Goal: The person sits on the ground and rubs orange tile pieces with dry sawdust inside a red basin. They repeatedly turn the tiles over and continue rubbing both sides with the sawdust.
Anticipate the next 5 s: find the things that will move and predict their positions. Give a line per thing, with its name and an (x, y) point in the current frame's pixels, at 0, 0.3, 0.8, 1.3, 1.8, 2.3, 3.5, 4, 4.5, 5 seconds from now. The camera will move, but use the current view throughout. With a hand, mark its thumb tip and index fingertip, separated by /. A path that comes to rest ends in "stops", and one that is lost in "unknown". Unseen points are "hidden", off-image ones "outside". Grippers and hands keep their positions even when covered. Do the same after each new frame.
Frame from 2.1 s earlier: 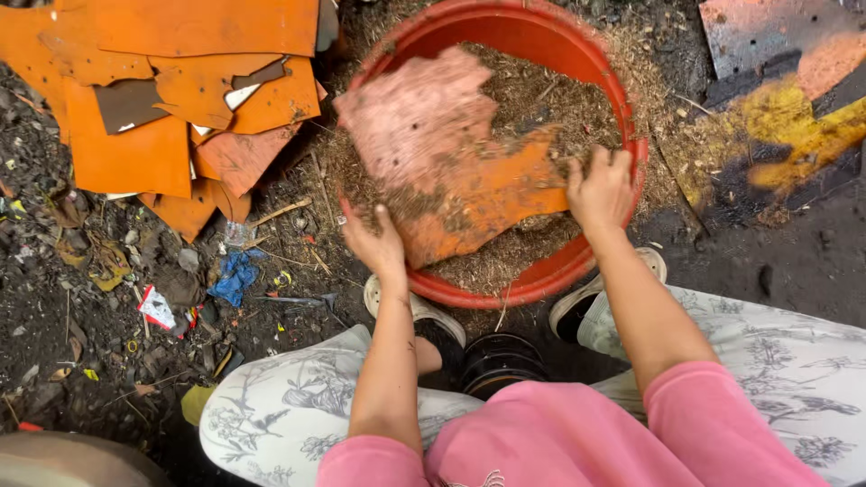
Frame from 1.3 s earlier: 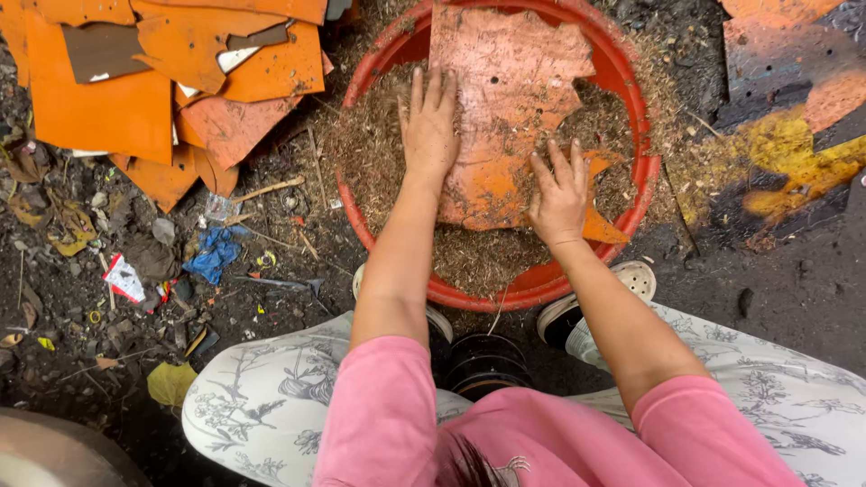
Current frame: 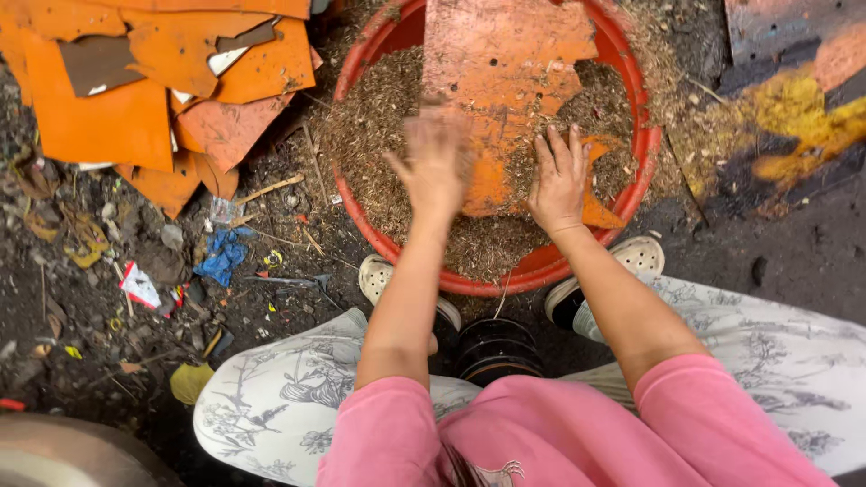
jagged orange tile piece: (506, 106) (500, 105) (497, 103) (483, 112) (494, 114) (574, 41) (515, 103) (509, 95) (508, 103) (510, 112)
left hand: (464, 159)/(458, 118) (463, 149)/(428, 110) (454, 160)/(423, 116) (447, 166)/(399, 145) (424, 148)/(409, 123) (405, 156)/(387, 134) (452, 134)/(449, 116) (504, 155)/(497, 119) stops
right hand: (542, 165)/(540, 136) (480, 146)/(481, 108) (487, 165)/(472, 126) (506, 165)/(504, 140) (496, 183)/(464, 158) outside (577, 145)/(587, 140) (540, 124)/(518, 108) (548, 59)/(529, 41) (573, 32)/outside

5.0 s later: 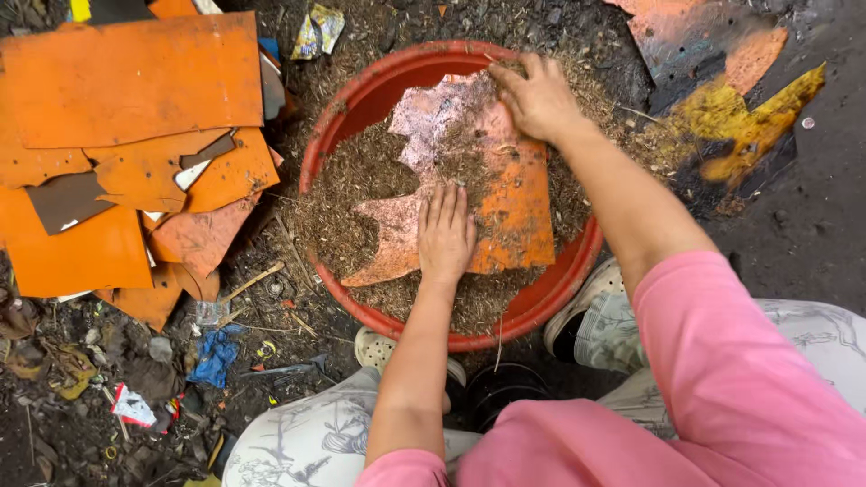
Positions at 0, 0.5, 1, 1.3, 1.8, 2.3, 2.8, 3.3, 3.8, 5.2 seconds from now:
jagged orange tile piece: (467, 179) (433, 234) (424, 236) (427, 234) (422, 235) (426, 234) (426, 228) (424, 232) (423, 234) (431, 232)
left hand: (470, 218)/(460, 188) (498, 254)/(467, 201) (496, 271)/(458, 202) (493, 277)/(466, 218) (491, 276)/(463, 218) (493, 276)/(467, 222) (490, 277)/(467, 223) (492, 273)/(463, 217) (491, 275)/(463, 216) (494, 302)/(452, 247)
right hand: (506, 102)/(499, 72) (522, 207)/(533, 174) (431, 156)/(425, 152) (495, 199)/(472, 202) (454, 170)/(435, 188) (477, 195)/(461, 196) (503, 177)/(486, 184) (419, 170)/(409, 168) (416, 190)/(400, 195) (483, 199)/(479, 202)

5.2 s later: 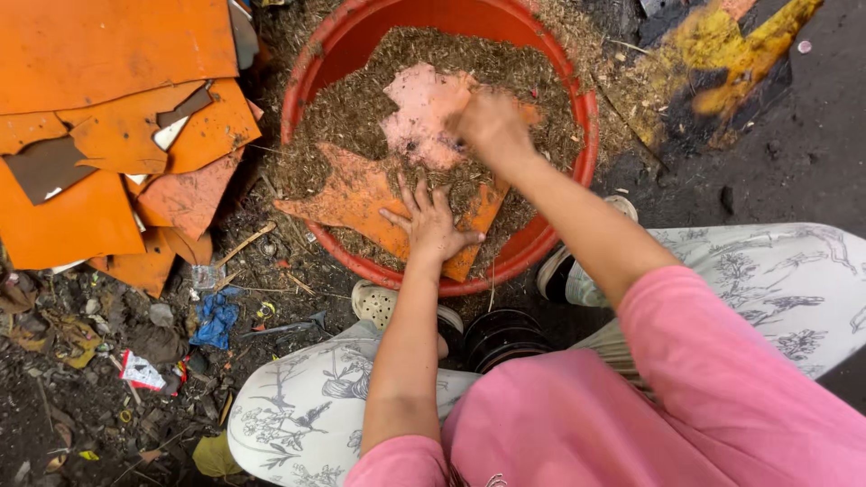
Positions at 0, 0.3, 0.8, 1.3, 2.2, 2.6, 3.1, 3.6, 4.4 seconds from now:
jagged orange tile piece: (417, 179) (416, 173) (414, 153) (411, 125) (424, 112) (415, 109) (417, 113) (414, 117) (415, 104)
left hand: (483, 244)/(440, 193) (481, 241)/(434, 184) (472, 163)/(435, 125) (480, 136)/(466, 101) (466, 159)/(432, 109) (463, 163)/(429, 108) (465, 149)/(422, 101) (434, 126)/(422, 98) (442, 162)/(436, 132)
right hand: (467, 142)/(463, 145) (432, 146)/(434, 140) (525, 156)/(515, 145) (508, 161)/(494, 151) (558, 134)/(511, 99) (532, 122)/(511, 105) (560, 103)/(566, 42) (461, 153)/(463, 85) (484, 153)/(472, 140)

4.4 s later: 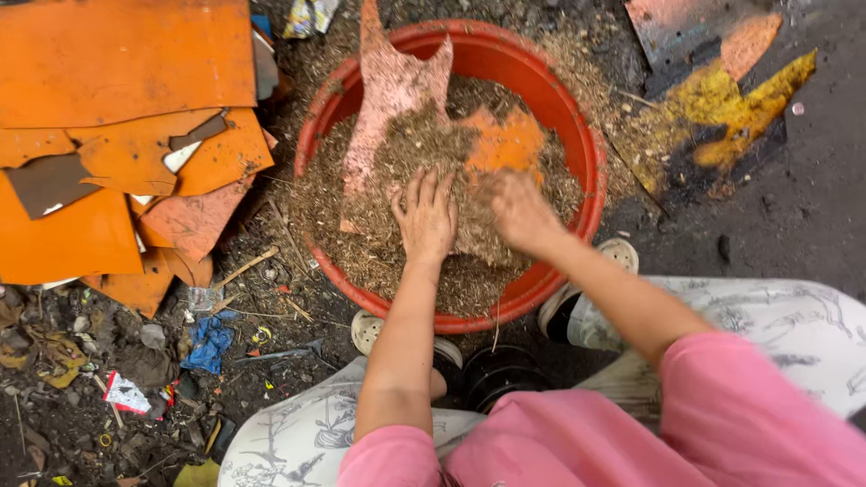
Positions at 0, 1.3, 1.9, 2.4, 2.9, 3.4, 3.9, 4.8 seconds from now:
left hand: (453, 202)/(448, 172) (449, 199)/(445, 187) (449, 202)/(445, 189) (446, 196)/(441, 182) (425, 206)/(416, 194) (393, 195)/(378, 183) (404, 211)/(400, 192) (425, 158)/(423, 139)
right hand: (495, 198)/(485, 185) (507, 196)/(486, 167) (514, 232)/(503, 205) (496, 195)/(503, 164) (501, 195)/(494, 158) (500, 193)/(494, 157) (502, 200)/(495, 163) (494, 200)/(496, 170)

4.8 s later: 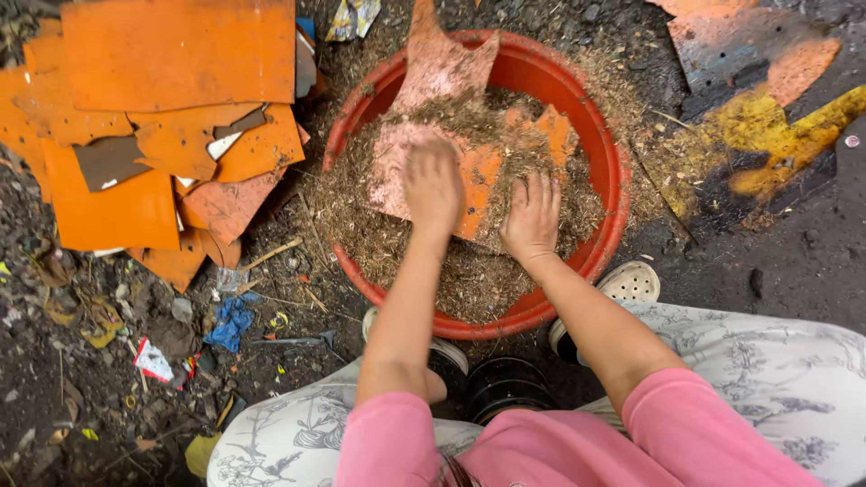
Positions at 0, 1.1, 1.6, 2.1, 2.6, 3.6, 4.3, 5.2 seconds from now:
jagged orange tile piece: (460, 149) (478, 178) (472, 167) (476, 172) (441, 207) (445, 203) (441, 203) (449, 201)
left hand: (448, 164)/(448, 147) (510, 261)/(467, 199) (506, 270)/(465, 198) (500, 272)/(468, 200) (502, 270)/(456, 186) (499, 264)/(456, 188) (499, 259)/(454, 181) (495, 259)/(452, 178)
right hand: (514, 212)/(519, 182) (537, 187)/(548, 157) (525, 106)/(526, 68) (521, 99)/(530, 73) (474, 148)/(492, 125) (595, 123)/(605, 107) (505, 164)/(509, 137) (554, 226)/(583, 186)

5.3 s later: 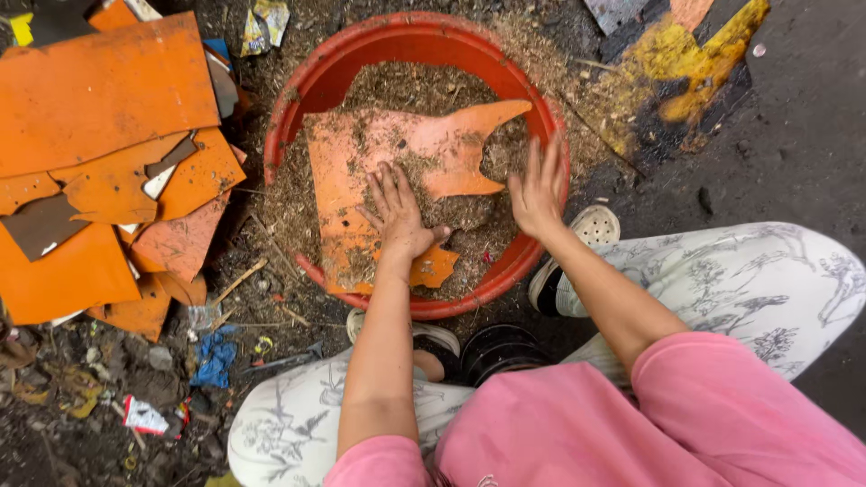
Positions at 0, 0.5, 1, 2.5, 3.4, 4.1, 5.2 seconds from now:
left hand: (453, 235)/(393, 165) (398, 176)/(365, 154) (447, 174)/(436, 141) (406, 131)/(379, 99) (429, 93)/(398, 53) (392, 109)/(354, 79) (397, 152)/(382, 128)
right hand: (511, 172)/(535, 130) (476, 178)/(495, 138) (486, 209)/(497, 156) (487, 205)/(500, 158) (485, 203)/(501, 155) (487, 200)/(503, 150) (482, 174)/(472, 141)

